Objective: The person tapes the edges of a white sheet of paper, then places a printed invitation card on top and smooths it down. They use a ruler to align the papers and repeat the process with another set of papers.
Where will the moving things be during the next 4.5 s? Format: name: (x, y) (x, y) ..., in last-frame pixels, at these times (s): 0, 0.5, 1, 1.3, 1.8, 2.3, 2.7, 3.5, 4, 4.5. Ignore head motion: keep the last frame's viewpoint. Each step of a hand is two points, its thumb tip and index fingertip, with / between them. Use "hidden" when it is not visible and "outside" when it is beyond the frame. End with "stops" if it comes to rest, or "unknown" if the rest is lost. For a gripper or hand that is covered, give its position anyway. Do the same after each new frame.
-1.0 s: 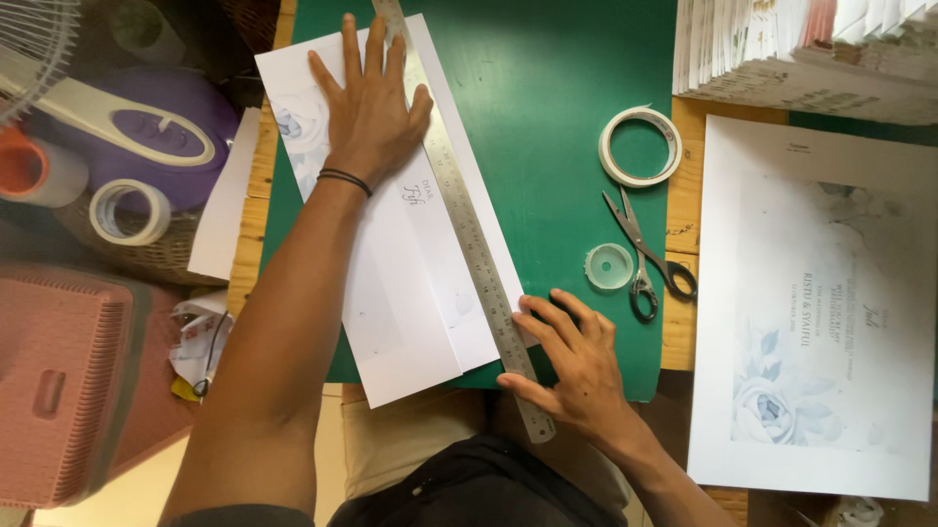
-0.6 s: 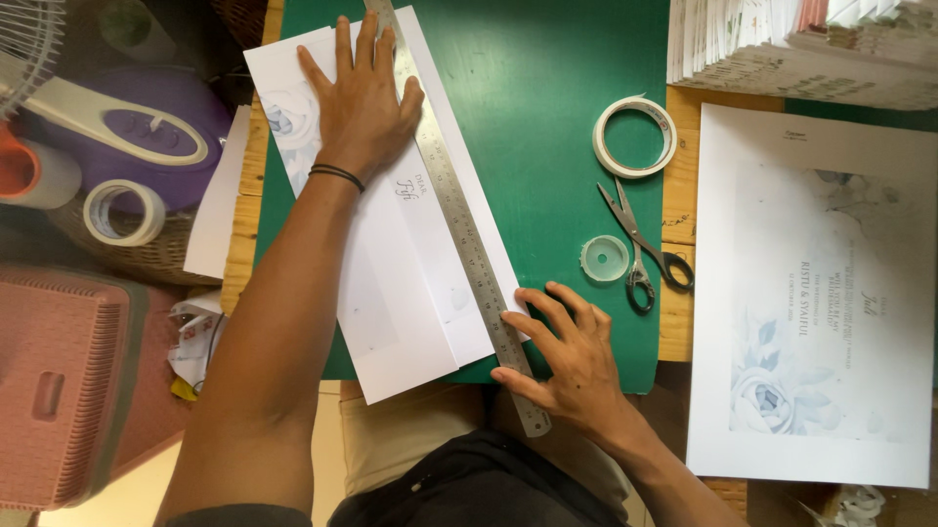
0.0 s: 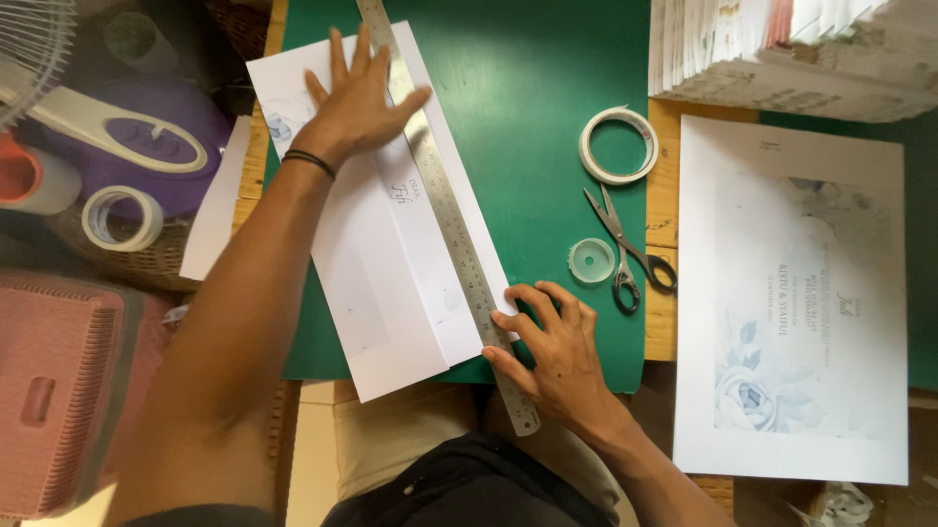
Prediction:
long steel ruler: (446, 209) (449, 195) (452, 198) (448, 193) (454, 189) (507, 147) (458, 187) (442, 196) (436, 191) (469, 189)
folded white paper with blue floral print: (384, 222) (384, 222) (384, 222) (393, 226) (370, 224) (396, 239) (392, 242) (380, 257) (381, 254) (361, 213)
small round translucent green lid: (591, 261) (591, 261) (591, 261) (591, 261) (591, 261) (591, 261) (591, 261) hidden hidden (588, 294)
left hand: (432, 100)/(389, 46) (454, 218)/(409, 105) (454, 222)/(407, 104) (450, 220)/(412, 92) (453, 220)/(405, 90) (464, 199)/(430, 100) (471, 197)/(451, 129) (464, 243)/(414, 120) (460, 250)/(389, 109) (489, 242)/(441, 116)
right hand: (487, 353)/(500, 320) (530, 403)/(517, 322) (550, 250)/(510, 230) outside (522, 353)/(513, 281) (612, 348)/(616, 296) (519, 407)/(513, 322) (474, 193)/(456, 178) (405, 50)/(417, 49) (584, 362)/(582, 324)

